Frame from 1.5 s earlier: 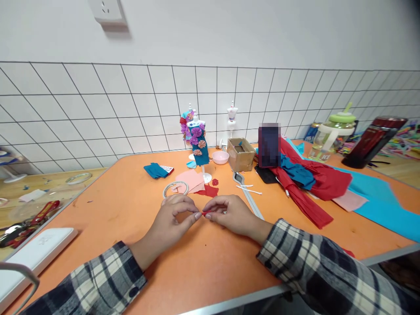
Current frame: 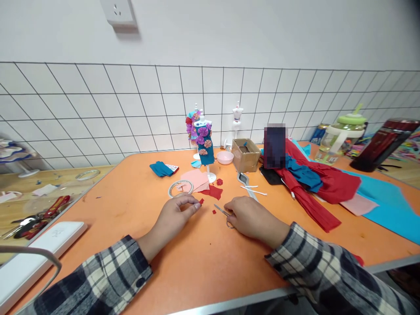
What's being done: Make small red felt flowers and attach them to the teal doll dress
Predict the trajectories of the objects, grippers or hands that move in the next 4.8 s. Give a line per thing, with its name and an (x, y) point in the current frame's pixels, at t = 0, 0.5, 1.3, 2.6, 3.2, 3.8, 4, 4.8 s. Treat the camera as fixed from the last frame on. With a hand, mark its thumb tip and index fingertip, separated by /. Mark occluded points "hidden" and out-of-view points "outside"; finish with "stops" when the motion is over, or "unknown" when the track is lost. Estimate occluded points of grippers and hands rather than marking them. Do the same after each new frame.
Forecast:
small red felt flower: (201, 201) (202, 201) (201, 201) (205, 209) (205, 213) (209, 205) (211, 212) (194, 196)
small silver scissors: (222, 211) (225, 213) (212, 215) (214, 223) (213, 224) (217, 215) (221, 213) (218, 209)
left hand: (200, 204)/(199, 208) (201, 204)/(199, 208) (201, 204)/(199, 208) (204, 212)/(201, 218) (205, 216)/(202, 221) (205, 215)/(202, 220) (202, 207)/(203, 211) (196, 204)/(197, 198)
right hand: (231, 218)/(232, 219) (241, 214)/(234, 215) (210, 227)/(213, 225) (209, 238)/(212, 237) (215, 240)/(215, 237) (219, 232)/(217, 229) (225, 229)/(223, 214) (219, 213)/(212, 208)

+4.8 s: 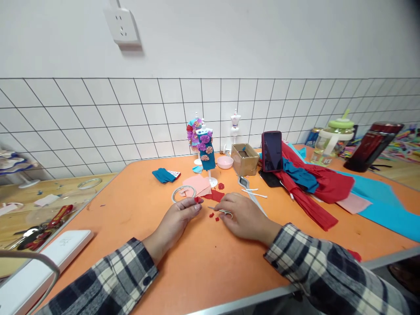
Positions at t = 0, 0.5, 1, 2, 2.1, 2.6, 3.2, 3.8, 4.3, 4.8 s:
small red felt flower: (199, 200) (200, 201) (201, 196) (205, 204) (205, 205) (204, 211) (205, 215) (204, 221) (207, 223) (209, 223)
small silver scissors: (222, 212) (209, 207) (222, 210) hidden hidden hidden hidden hidden hidden hidden
left hand: (201, 207)/(202, 202) (203, 207)/(204, 202) (204, 206)/(202, 197) (205, 207)/(209, 205) (205, 207)/(208, 207) (202, 207)/(201, 213) (202, 212)/(202, 217) (197, 217)/(201, 216) (207, 223)/(206, 222) (205, 223)/(207, 224)
right hand: (223, 215)/(215, 211) (219, 205)/(216, 207) (247, 154)/(245, 153) (206, 212)/(206, 213) (208, 211)/(207, 213) (209, 215)/(207, 218) (212, 217)/(210, 218) (206, 224)/(207, 222) (211, 219)/(210, 219) (213, 221)/(212, 223)

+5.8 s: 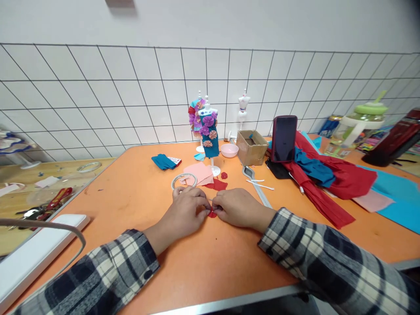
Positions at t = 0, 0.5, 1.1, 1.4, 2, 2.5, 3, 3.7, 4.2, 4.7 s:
small red felt flower: (212, 214) (213, 214) (213, 213) (213, 214) (212, 214) (213, 201) (207, 202) (203, 199) stops
left hand: (207, 211)/(209, 213) (207, 212)/(210, 214) (208, 210)/(209, 213) (207, 210)/(208, 214) (208, 210)/(209, 213) (208, 207)/(211, 201) (205, 198)/(205, 200) (202, 192)/(205, 191) (206, 195)/(206, 187) (210, 201)/(203, 185)
right hand: (215, 210)/(217, 210) (218, 210)/(215, 211) (215, 208)/(214, 208) (215, 209)/(214, 212) (213, 211)/(215, 211) (213, 201)/(211, 204) (210, 199)/(207, 198) stops

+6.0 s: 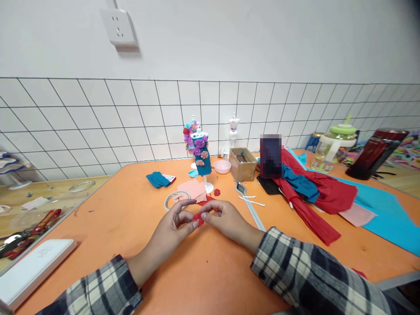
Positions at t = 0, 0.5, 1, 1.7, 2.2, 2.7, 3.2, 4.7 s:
small red felt flower: (199, 219) (197, 223) (195, 222) (197, 221) (218, 188) (217, 194) stops
red felt piece: (207, 199) (207, 199) (207, 199) (207, 199) (207, 199) (207, 199) (210, 203) (202, 235)
white tape strip: (248, 197) (248, 197) (248, 197) (248, 197) (248, 197) (248, 197) (248, 197) (240, 188)
left hand: (200, 221)/(195, 203) (200, 223)/(195, 202) (200, 225)/(196, 206) (198, 221)/(192, 204) (188, 208)/(190, 203) (185, 206)/(187, 204) (179, 210)/(178, 211) (203, 253)/(205, 251)
right hand: (202, 216)/(201, 213) (201, 221)/(199, 217) (200, 226)/(199, 226) (202, 217)/(200, 208) (225, 185)/(222, 186) (224, 195)/(219, 194) (219, 207)/(217, 209) (240, 186)/(236, 181)

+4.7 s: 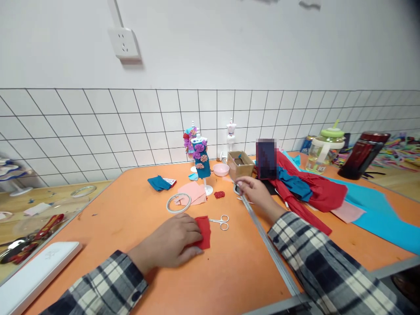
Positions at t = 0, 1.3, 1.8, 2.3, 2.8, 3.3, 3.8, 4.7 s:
white tape strip: (238, 189) (198, 207) (198, 213) (198, 211) (200, 206) (202, 207) (207, 215) (198, 211)
left hand: (204, 250)/(206, 249) (193, 210)/(195, 213) (192, 210)/(195, 212) (197, 216)/(198, 224) (192, 219)/(203, 210) (195, 216)/(207, 211) (194, 218)/(211, 217) (197, 216)/(204, 215)
right hand: (238, 188)/(234, 183) (206, 203)/(202, 195) (210, 212)/(208, 215) (211, 208)/(208, 198) (207, 212)/(204, 212) (210, 210)/(208, 212) (210, 215)/(208, 217) (204, 216)/(196, 215)

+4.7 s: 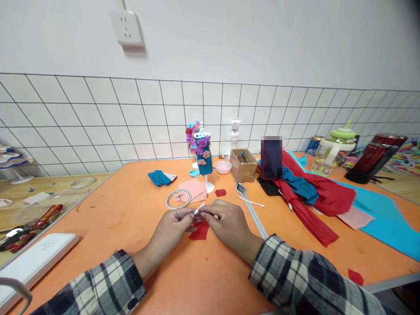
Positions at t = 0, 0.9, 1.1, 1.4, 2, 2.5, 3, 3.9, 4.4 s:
left hand: (197, 214)/(204, 213) (201, 219)/(207, 223) (202, 220)/(205, 227) (198, 218)/(203, 221) (202, 216)/(207, 217) (200, 221)/(204, 226) (201, 220)/(204, 227) (200, 222)/(203, 229) (198, 220)/(203, 223)
right hand: (204, 214)/(197, 213) (206, 217)/(202, 218) (206, 218)/(204, 218) (206, 215)/(200, 213) (207, 213)/(201, 212) (205, 219)/(203, 220) (204, 218)/(201, 217) (203, 220)/(202, 220) (210, 213)/(210, 213)

